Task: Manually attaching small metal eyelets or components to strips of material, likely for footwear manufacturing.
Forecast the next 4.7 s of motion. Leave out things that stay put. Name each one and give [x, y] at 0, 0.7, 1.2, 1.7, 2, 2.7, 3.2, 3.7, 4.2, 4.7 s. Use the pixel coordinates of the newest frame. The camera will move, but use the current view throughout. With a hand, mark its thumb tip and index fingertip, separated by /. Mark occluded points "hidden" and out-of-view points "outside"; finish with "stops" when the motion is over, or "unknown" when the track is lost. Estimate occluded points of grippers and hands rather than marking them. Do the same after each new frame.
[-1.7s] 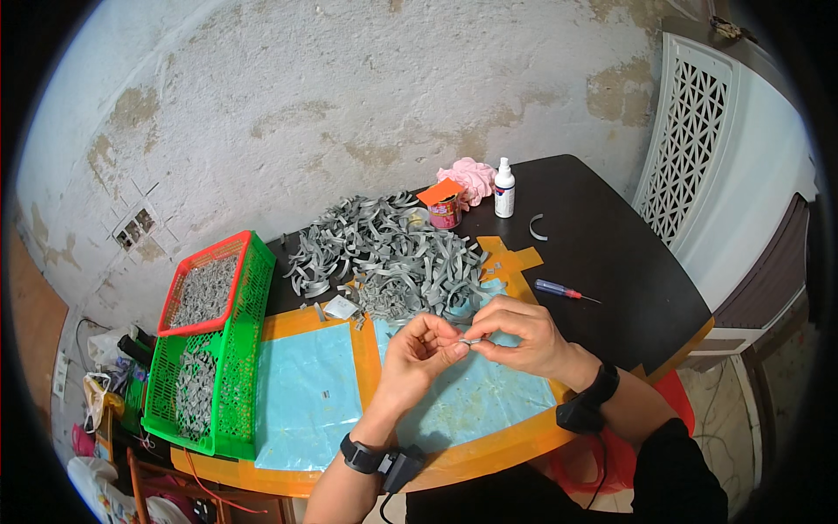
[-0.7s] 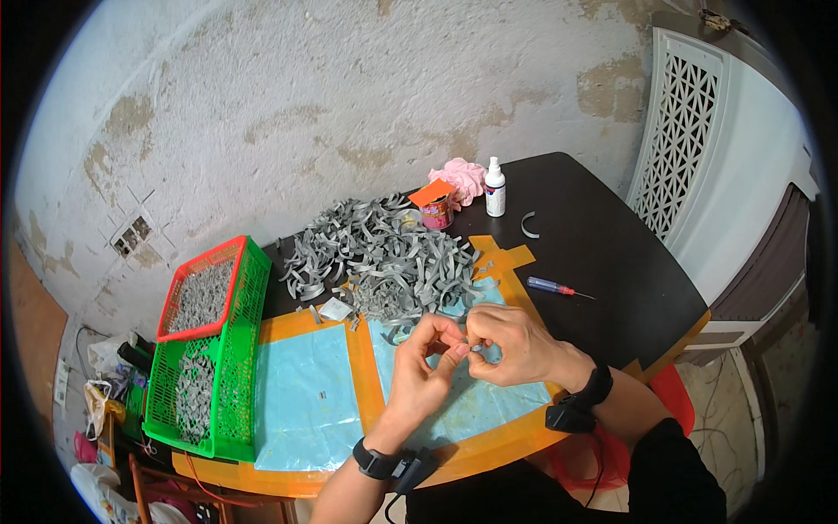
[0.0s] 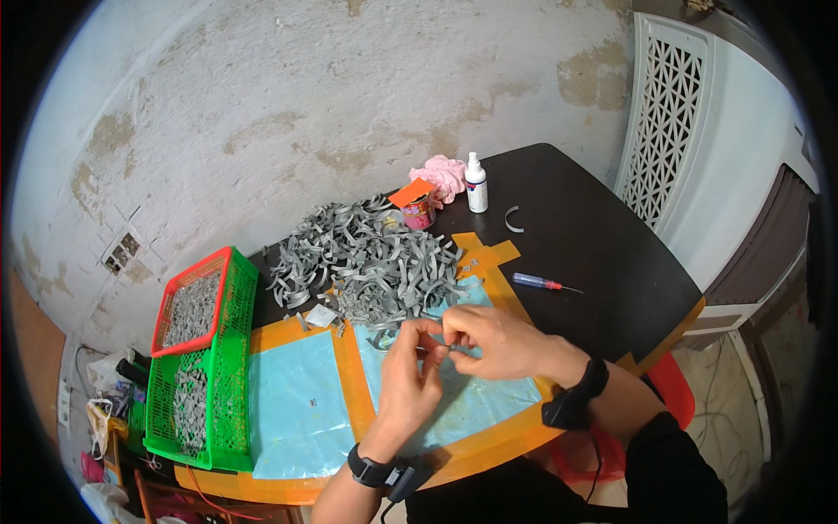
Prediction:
gray strip with metal buckle: [453, 347] [428, 344] [464, 354] [488, 359] [501, 368] [501, 367] [497, 368] [496, 368] [491, 370] [476, 356]
left hand: [437, 348]/[434, 331] [424, 338]/[434, 340] [458, 350]/[470, 349] [481, 353]/[493, 351] [491, 363]/[503, 359] [489, 361]/[505, 358] [490, 361]/[502, 361] [489, 361]/[499, 364] [488, 362]/[496, 367] [469, 349]/[476, 344]
right hand: [458, 348]/[465, 334] [579, 336]/[585, 323] [639, 398]/[662, 374] [641, 401]/[655, 378] [641, 399]/[648, 383] [640, 402]/[654, 383] [638, 404]/[657, 377] [639, 405]/[661, 377] [677, 382]/[691, 369] [557, 333]/[556, 305]

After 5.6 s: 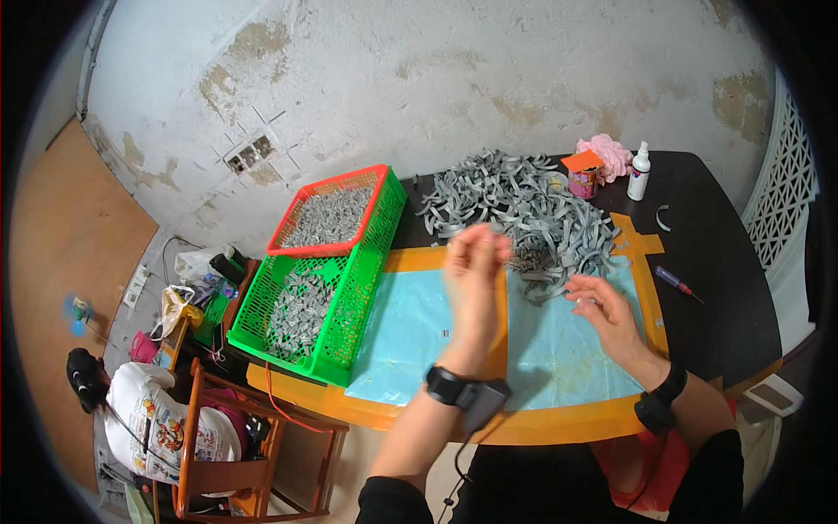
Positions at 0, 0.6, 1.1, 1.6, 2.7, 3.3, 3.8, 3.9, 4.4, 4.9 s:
left hand: [491, 236]/[490, 229] [289, 289]/[288, 277] [510, 293]/[519, 280] [522, 278]/[525, 262] [545, 307]/[547, 301] [549, 298]/[555, 292] [556, 299]/[563, 292] [555, 298]/[562, 291] [557, 303]/[565, 294] [559, 308]/[567, 299]
right hand: [586, 299]/[577, 279] [573, 316]/[566, 304] [552, 343]/[536, 318] [567, 316]/[565, 290] [582, 308]/[583, 304] [590, 292]/[590, 288] [585, 302]/[578, 298] [586, 304]/[579, 300] [583, 308]/[577, 305] [584, 312]/[576, 310]

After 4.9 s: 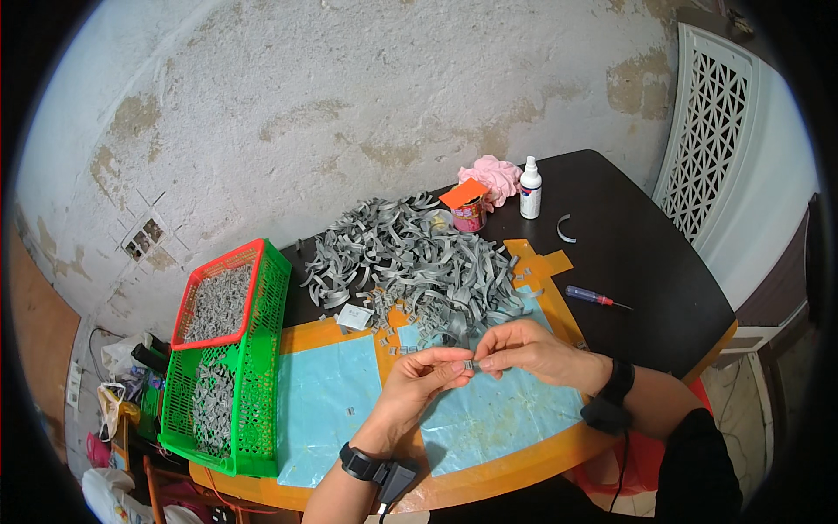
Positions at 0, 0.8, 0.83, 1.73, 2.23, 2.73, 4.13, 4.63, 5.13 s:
left hand: [460, 365]/[468, 353] [463, 376]/[471, 365] [463, 376]/[471, 365] [465, 371]/[468, 362] [466, 368]/[467, 361] [470, 368]/[470, 359] [464, 367]/[461, 356] [477, 373]/[475, 359] [474, 382]/[474, 371]
right hand: [489, 364]/[480, 361] [487, 376]/[484, 371] [487, 376]/[485, 370] [495, 382]/[478, 376] [487, 365]/[483, 365] [483, 362]/[480, 360] [485, 375]/[482, 364] stops

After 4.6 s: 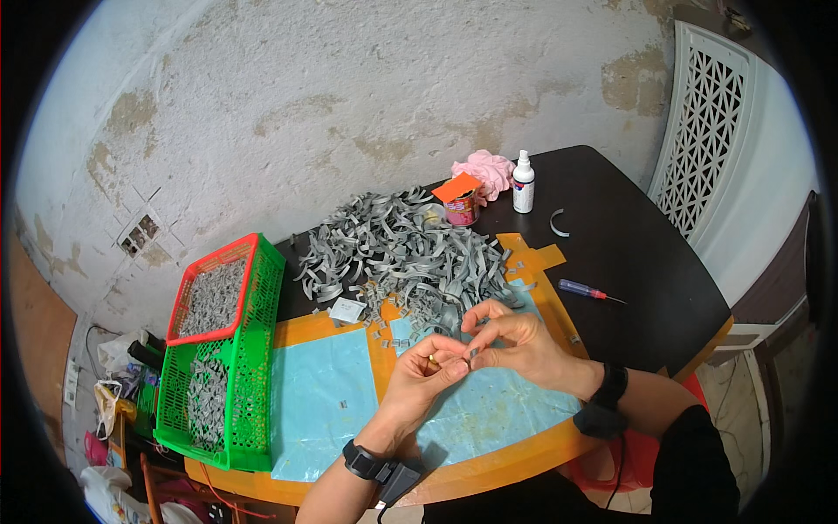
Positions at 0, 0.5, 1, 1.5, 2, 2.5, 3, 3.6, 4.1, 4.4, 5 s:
gray fabric strip: [471, 355] [473, 369] [473, 375] [460, 367] [467, 367] [465, 369] [466, 369] [469, 362] [480, 366] [472, 368] [471, 369]
left hand: [469, 366]/[467, 352] [466, 376]/[466, 364] [465, 387]/[465, 376] [468, 376]/[464, 345] [465, 374]/[458, 342] [465, 375]/[457, 343] [466, 374]/[455, 341] [465, 373]/[467, 356] [478, 372]/[478, 358] [475, 374]/[471, 362] [475, 374]/[469, 362]
right hand: [475, 368]/[474, 356] [479, 367]/[478, 367] [480, 376]/[476, 374] [480, 364]/[472, 361] [479, 367]/[476, 365] [480, 367]/[477, 366] [481, 367]/[482, 360] [481, 364]/[483, 343] [490, 365]/[491, 342] [481, 366]/[483, 346] [484, 366]/[483, 347]

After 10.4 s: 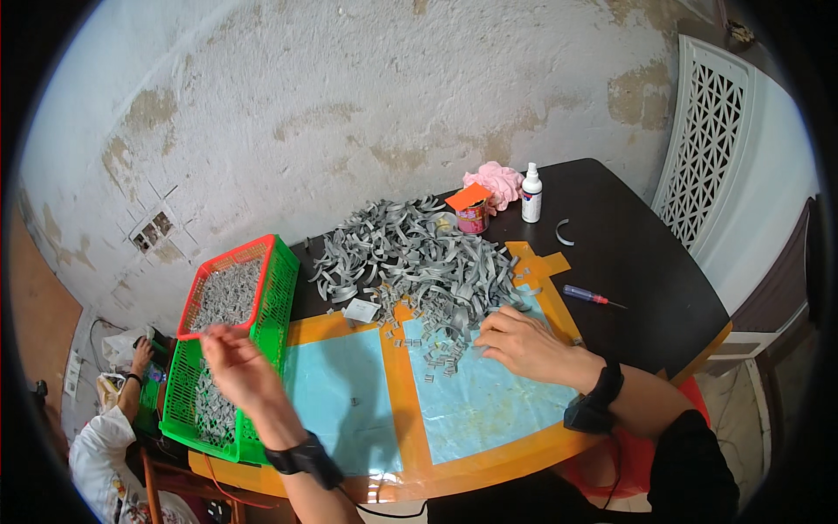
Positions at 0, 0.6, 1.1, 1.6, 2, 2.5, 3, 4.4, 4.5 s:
gray fabric strip: hidden [468, 352] [468, 356] [468, 360] [470, 363] [472, 360] [474, 360] [477, 370] [478, 372]
small metal buckle: hidden hidden [456, 362] [461, 359] [467, 363] [469, 360] [472, 360] [474, 368] [475, 369]
left hand: [208, 341]/[214, 335] [423, 377]/[419, 367] [451, 364]/[453, 362] [454, 357]/[463, 348] [463, 363]/[469, 352] [466, 369]/[470, 348] [469, 370]/[474, 348] [470, 366]/[475, 359] [471, 367]/[476, 360]
right hand: [489, 353]/[485, 343] [486, 353]/[486, 348] [481, 361]/[476, 357] [483, 362]/[478, 362] [485, 364]/[479, 366] [486, 361]/[484, 364] [487, 362]/[483, 360] [494, 370]/[488, 366] [491, 367]/[488, 363]

